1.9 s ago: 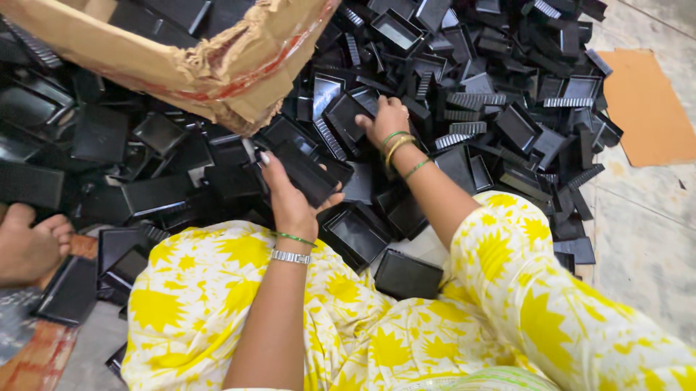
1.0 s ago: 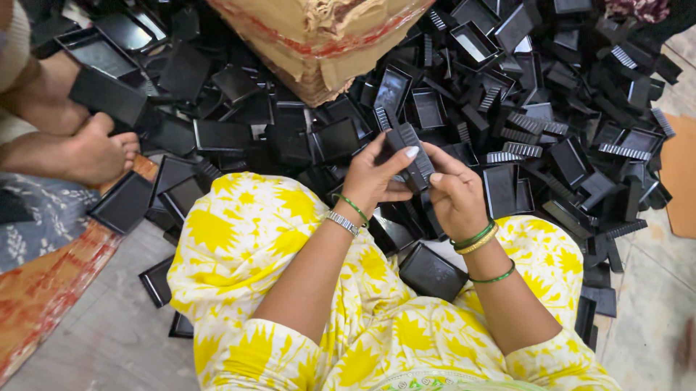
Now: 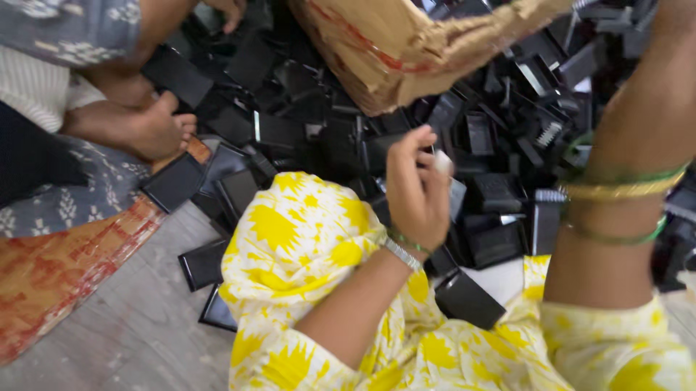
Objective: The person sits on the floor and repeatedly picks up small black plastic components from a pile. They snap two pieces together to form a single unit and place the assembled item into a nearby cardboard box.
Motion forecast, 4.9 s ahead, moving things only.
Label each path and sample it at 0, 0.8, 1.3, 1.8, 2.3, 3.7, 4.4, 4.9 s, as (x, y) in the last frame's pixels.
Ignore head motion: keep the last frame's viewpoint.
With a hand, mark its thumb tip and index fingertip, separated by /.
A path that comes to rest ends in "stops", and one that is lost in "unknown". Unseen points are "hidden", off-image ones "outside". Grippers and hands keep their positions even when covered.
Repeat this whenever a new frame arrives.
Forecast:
torn cardboard box: (419, 46) (419, 46) (419, 46) (419, 46) (419, 46) outside outside outside
black plastic case lid: hidden hidden hidden hidden hidden hidden (395, 163) (439, 164)
ribbed black plastic tray: hidden hidden hidden hidden hidden hidden (439, 146) (460, 155)
left hand: (439, 160)/(425, 135) (417, 148)/(389, 115) (423, 158)/(396, 126) (421, 145)/(386, 106) (423, 143)/(387, 101) outside (401, 149)/(406, 153) (437, 153)/(425, 128)

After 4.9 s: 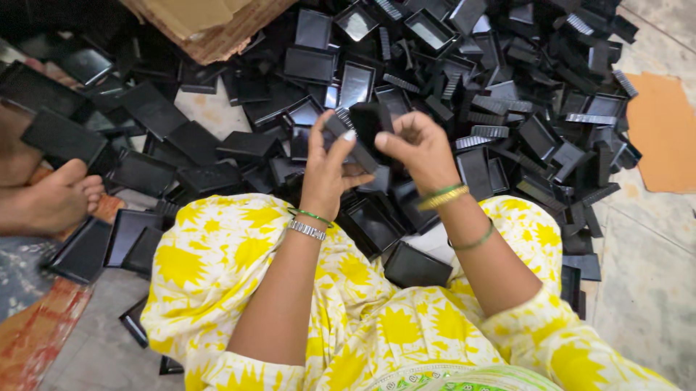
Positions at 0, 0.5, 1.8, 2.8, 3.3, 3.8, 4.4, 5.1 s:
black plastic case lid: (350, 144) (371, 159) (377, 169) hidden hidden hidden hidden hidden
ribbed black plastic tray: (372, 128) (395, 138) (387, 160) hidden hidden hidden hidden hidden
black plastic case lid: hidden hidden hidden hidden (354, 116) (311, 101) (306, 143) (365, 154)
ribbed black plastic tray: hidden hidden hidden hidden hidden hidden (354, 127) (378, 151)
left hand: (341, 135)/(329, 113) (373, 159)/(357, 122) (383, 166)/(365, 134) (273, 132)/(278, 128) (307, 141)/(294, 132) (304, 144)/(305, 142) (340, 140)/(316, 118) (361, 154)/(350, 128)
right hand: (382, 138)/(392, 131) (402, 150)/(392, 132) (401, 160)/(387, 151) unknown

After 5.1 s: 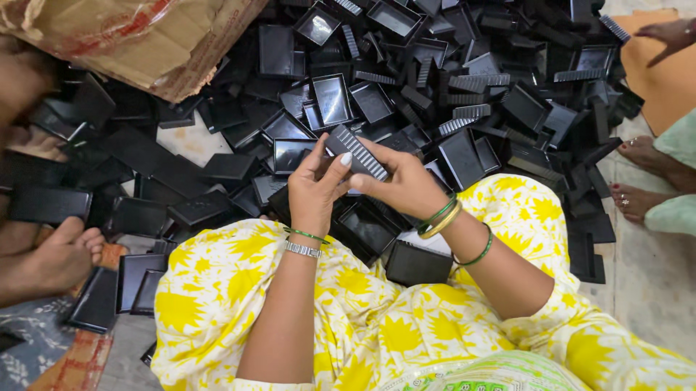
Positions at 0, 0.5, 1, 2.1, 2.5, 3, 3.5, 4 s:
black plastic case lid: hidden hidden hidden (282, 166) (303, 148) (335, 146) (358, 153) (345, 148)
ribbed black plastic tray: hidden hidden hidden (327, 92) (333, 146) (347, 139) (361, 155) (351, 154)
left hand: (344, 160)/(330, 134) (330, 149)/(331, 138) (275, 158)/(273, 149) (256, 167)/(252, 160) (307, 145)/(289, 129) (346, 155)/(317, 123) (342, 155)/(333, 131) (349, 157)/(339, 143)
right hand: (358, 176)/(354, 143) (365, 170)/(354, 146) outside (318, 110)/(322, 106) (354, 143)/(340, 132) (358, 169)/(345, 135) (373, 167)/(361, 137) (360, 154)/(351, 133)

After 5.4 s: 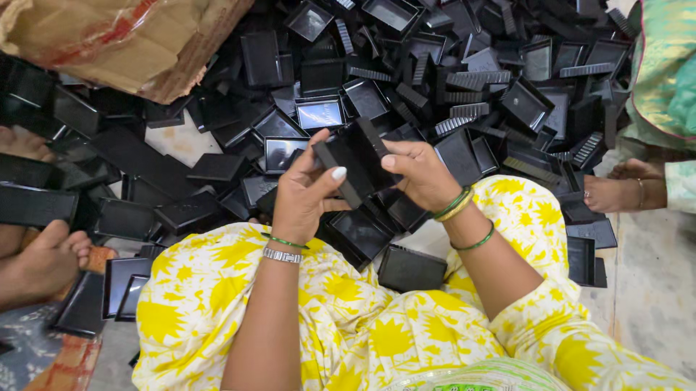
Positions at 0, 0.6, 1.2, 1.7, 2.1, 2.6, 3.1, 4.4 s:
ribbed black plastic tray: (368, 155) (349, 164) hidden hidden hidden hidden hidden hidden
black plastic case lid: (261, 59) (261, 59) (261, 59) (272, 57) (316, 120) (336, 160) (348, 182) hidden
ribbed black plastic tray: hidden hidden hidden hidden hidden (361, 191) (367, 174) hidden
left hand: (346, 174)/(332, 133) (337, 166)/(322, 135) (269, 156)/(269, 144) (297, 155)/(280, 145) (290, 147)/(293, 137) (298, 141)/(314, 135) (344, 171)/(343, 137) (265, 160)/(258, 151)
right hand: (373, 172)/(359, 147) (349, 194)/(343, 145) outside (300, 93)/(287, 81) (351, 142)/(349, 127) (396, 203)/(381, 175) (382, 176)/(369, 163) unknown

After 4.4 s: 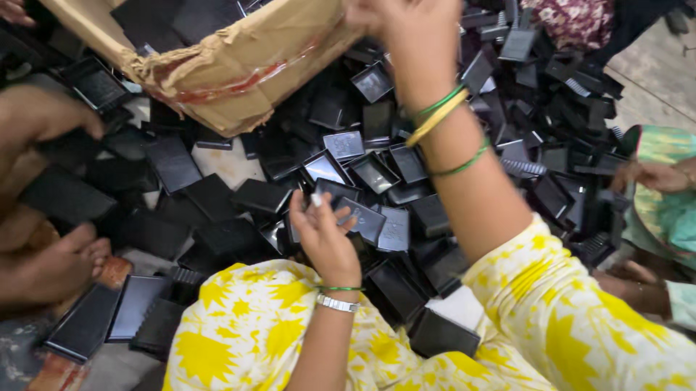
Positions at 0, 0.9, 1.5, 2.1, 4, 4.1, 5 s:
torn cardboard box: (207, 56) (207, 56) (207, 56) (207, 56) hidden hidden (210, 72)
black plastic case lid: hidden (345, 194) (297, 196) (361, 213) hidden hidden hidden
ribbed black plastic tray: hidden hidden (333, 172) (388, 199) hidden hidden hidden
left hand: (318, 201)/(305, 190) (351, 199)/(326, 184) (301, 196)/(280, 183) (363, 207)/(355, 172) (307, 199)/(315, 190) (311, 203)/(313, 194) (326, 226)/(322, 214)

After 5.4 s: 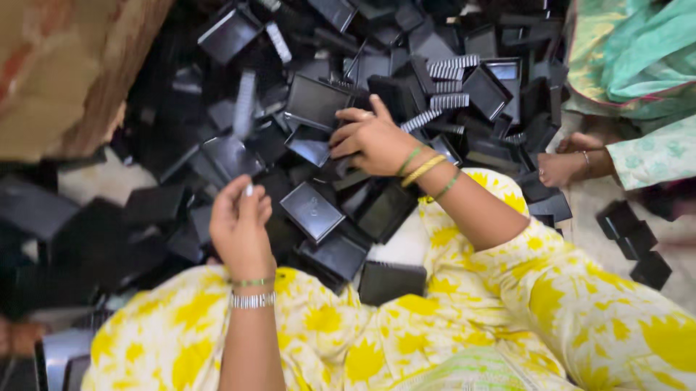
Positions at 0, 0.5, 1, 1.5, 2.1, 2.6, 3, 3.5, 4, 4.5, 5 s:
black plastic case lid: (318, 103) (331, 182) (319, 216) (254, 192) (301, 183) (298, 176) (301, 179) (259, 129) hidden hidden hidden
ribbed black plastic tray: hidden hidden hidden (295, 147) (313, 165) (309, 167) (311, 172) (264, 121) hidden hidden hidden
black plastic case lid: hidden hidden hidden hidden (312, 114) (312, 114) (312, 114) (317, 107) (320, 103) (238, 188) (285, 185)
ribbed black plastic tray: hidden hidden hidden hidden hidden hidden hidden hidden (259, 104) (258, 101) (298, 159)
left hand: (252, 190)/(248, 180) (286, 183)/(304, 179) (279, 178)/(321, 188) (230, 174)/(224, 160) (302, 182)/(277, 139) (304, 179)/(280, 143) (302, 175)/(278, 142) (224, 175)/(254, 155) (247, 171)/(250, 163) (228, 180)/(236, 173) (249, 170)/(252, 147)
right hand: (358, 165)/(335, 158) (353, 181)/(342, 172) (324, 168)/(322, 166) (296, 157)/(301, 138) (336, 172)/(319, 150) (323, 197)/(305, 155) (320, 206)/(307, 160) (290, 142)/(272, 116) (322, 108)/(332, 87) (271, 126)/(271, 123) (318, 144)/(313, 132)

